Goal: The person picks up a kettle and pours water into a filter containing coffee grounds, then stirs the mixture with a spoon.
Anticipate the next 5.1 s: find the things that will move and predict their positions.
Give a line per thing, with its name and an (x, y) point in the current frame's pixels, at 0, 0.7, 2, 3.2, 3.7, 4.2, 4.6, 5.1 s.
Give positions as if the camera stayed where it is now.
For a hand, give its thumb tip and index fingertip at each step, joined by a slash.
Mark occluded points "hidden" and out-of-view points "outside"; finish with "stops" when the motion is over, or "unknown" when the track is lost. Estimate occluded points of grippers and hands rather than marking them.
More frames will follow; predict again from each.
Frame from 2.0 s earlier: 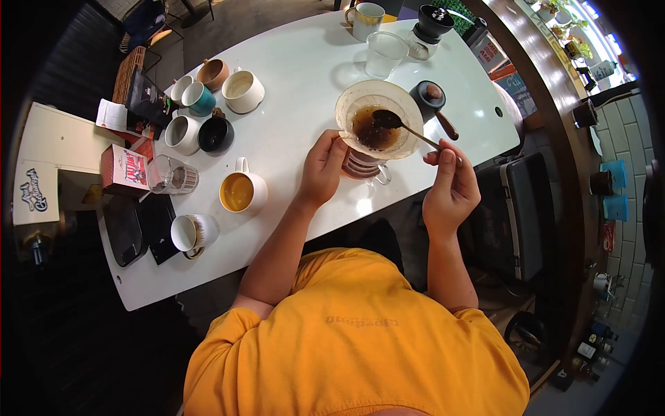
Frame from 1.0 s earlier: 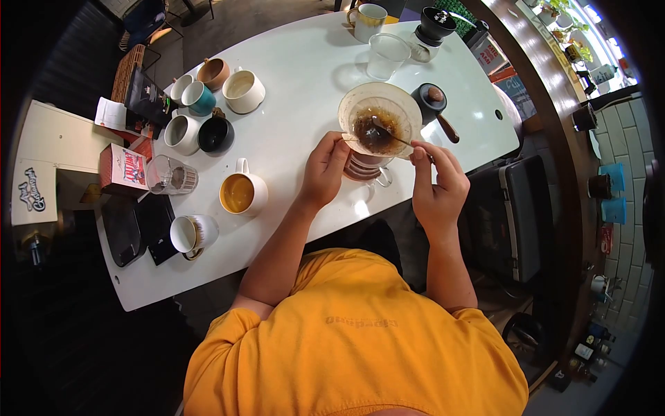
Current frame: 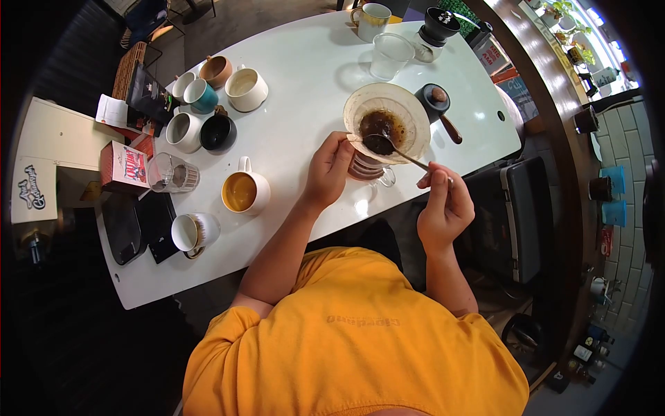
long metal spoon: (403, 156) (415, 138) (408, 156) (426, 131) (421, 126) stops
right hand: (435, 173)/(431, 164) (439, 162)/(439, 153) (439, 170)/(440, 163) (452, 152)/(451, 143) (446, 148)/(445, 138) (439, 143)/(439, 133) stops

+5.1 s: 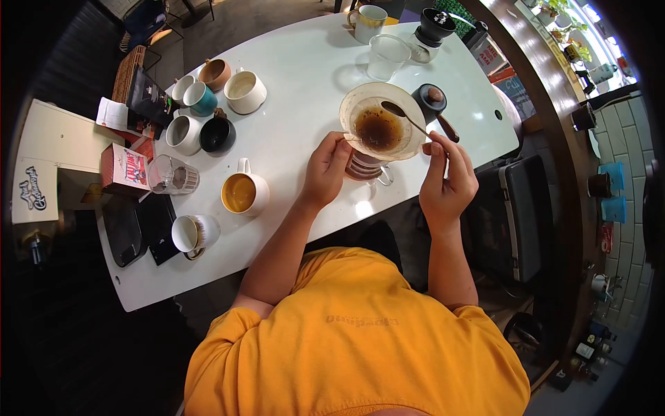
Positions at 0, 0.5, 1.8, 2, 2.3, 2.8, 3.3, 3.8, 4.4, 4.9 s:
long metal spoon: (415, 125) (415, 124) (403, 130) (406, 127) (402, 131) (401, 141) (400, 151) (402, 153) (406, 141) (405, 135)
right hand: (435, 144)/(434, 135) (434, 145)/(434, 135) (425, 147)/(424, 137) (426, 146)/(426, 135) (424, 147)/(423, 138) (418, 152)/(418, 144) (423, 163)/(421, 157) (429, 164)/(425, 156) (426, 155)/(425, 144) (424, 153)/(423, 144)

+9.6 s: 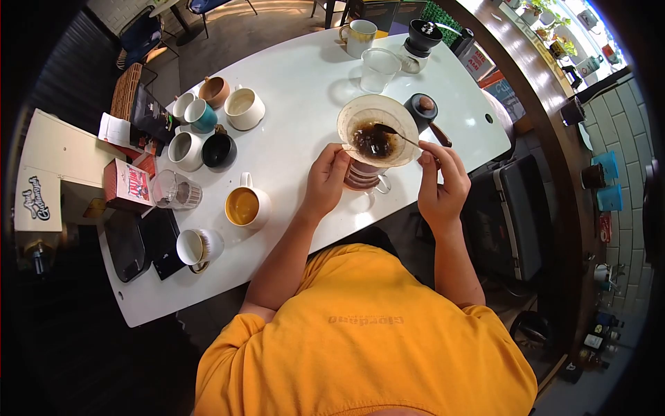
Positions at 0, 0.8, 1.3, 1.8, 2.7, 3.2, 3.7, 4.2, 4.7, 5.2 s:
long metal spoon: (405, 138) (391, 153) (403, 141) (395, 153) (394, 150) (396, 155) (405, 139) (403, 135) (396, 136) (387, 138)
right hand: (425, 154)/(424, 144) (408, 165)/(407, 153) (421, 155)/(420, 144) (415, 163)/(413, 152) (416, 160)/(414, 150) (412, 163)/(411, 154) (423, 149)/(422, 140) (420, 146)/(419, 137) (414, 149)/(413, 138) (403, 155)/(401, 143)

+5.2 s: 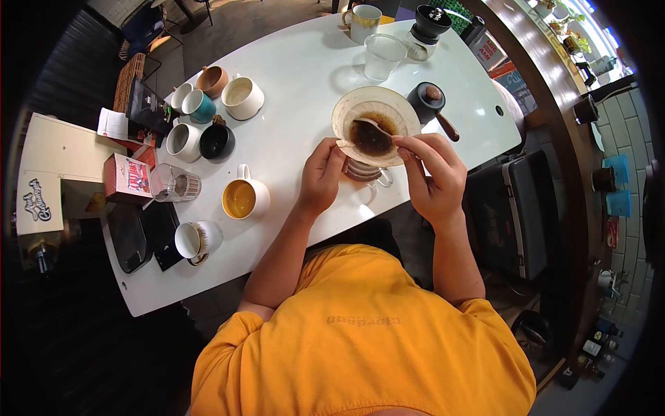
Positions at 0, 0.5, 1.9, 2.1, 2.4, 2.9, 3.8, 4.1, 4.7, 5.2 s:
long metal spoon: (386, 132) (387, 135) (417, 140) (417, 149) (415, 155) (414, 148) (424, 136) (424, 135) (421, 132) (420, 130)
right hand: (403, 150)/(400, 138) (404, 154)/(403, 143) (436, 153)/(437, 143) (438, 156)/(438, 147) (444, 157)/(445, 150) (447, 155)/(445, 147) (453, 149)/(452, 139) (452, 148)/(450, 139) (450, 145)/(447, 136) (449, 142)/(447, 133)

